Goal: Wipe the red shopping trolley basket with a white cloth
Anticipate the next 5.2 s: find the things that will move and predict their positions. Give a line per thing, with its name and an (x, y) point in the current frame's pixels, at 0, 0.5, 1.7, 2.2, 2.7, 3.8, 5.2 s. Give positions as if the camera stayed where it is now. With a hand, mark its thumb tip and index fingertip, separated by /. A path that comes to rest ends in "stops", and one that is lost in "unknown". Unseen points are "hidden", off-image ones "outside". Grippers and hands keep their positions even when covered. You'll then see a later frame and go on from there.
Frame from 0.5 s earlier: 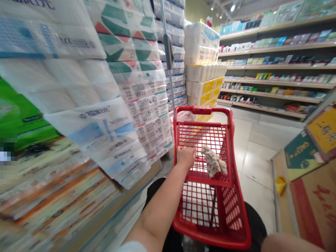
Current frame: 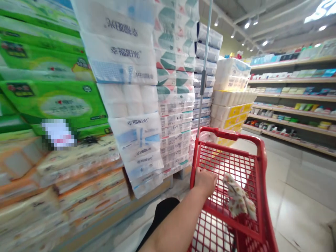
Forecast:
white patterned cloth: (238, 198) (224, 177) (221, 187) (235, 184) (221, 190) (231, 200) (225, 196)
left hand: (218, 177)/(216, 180) (219, 173)/(218, 176) (220, 171)/(219, 173) (220, 171)/(219, 172) (219, 171)/(219, 172) (219, 178)/(218, 178) (217, 213)/(217, 210)

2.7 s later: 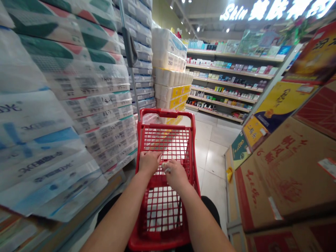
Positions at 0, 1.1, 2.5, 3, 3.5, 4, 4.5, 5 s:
white patterned cloth: (166, 169) (175, 174) (169, 173) (167, 176) (179, 166) (178, 167) (171, 171) (173, 172)
left hand: (162, 154)/(162, 155) (161, 161)/(162, 160) (159, 193)/(161, 190) (162, 183)/(162, 181) (165, 176)/(164, 176) (164, 176)/(165, 174) (164, 178)/(165, 177) (164, 179)/(165, 177)
right hand: (171, 169)/(165, 168) (171, 183)/(168, 183) (177, 195)/(164, 171) (175, 189)/(166, 181) (183, 178)/(179, 165) (182, 176)/(175, 165) (174, 180)/(169, 166) (176, 179)/(171, 174)

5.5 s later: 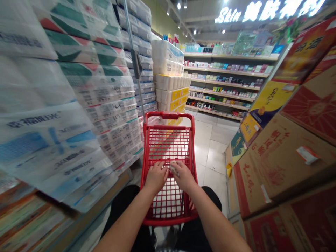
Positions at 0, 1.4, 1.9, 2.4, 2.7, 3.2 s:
right hand: (174, 172)/(170, 163) (176, 172)/(168, 164) (178, 169)/(173, 160) (178, 166)/(174, 160) (173, 163)/(169, 158) (173, 167)/(168, 161)

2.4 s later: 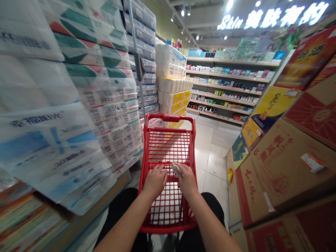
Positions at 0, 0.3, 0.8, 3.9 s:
white patterned cloth: (176, 169) (172, 166) (170, 169) (170, 176)
right hand: (178, 171)/(174, 163) (173, 167)/(170, 162) (173, 171)/(168, 165) (169, 170)/(170, 160)

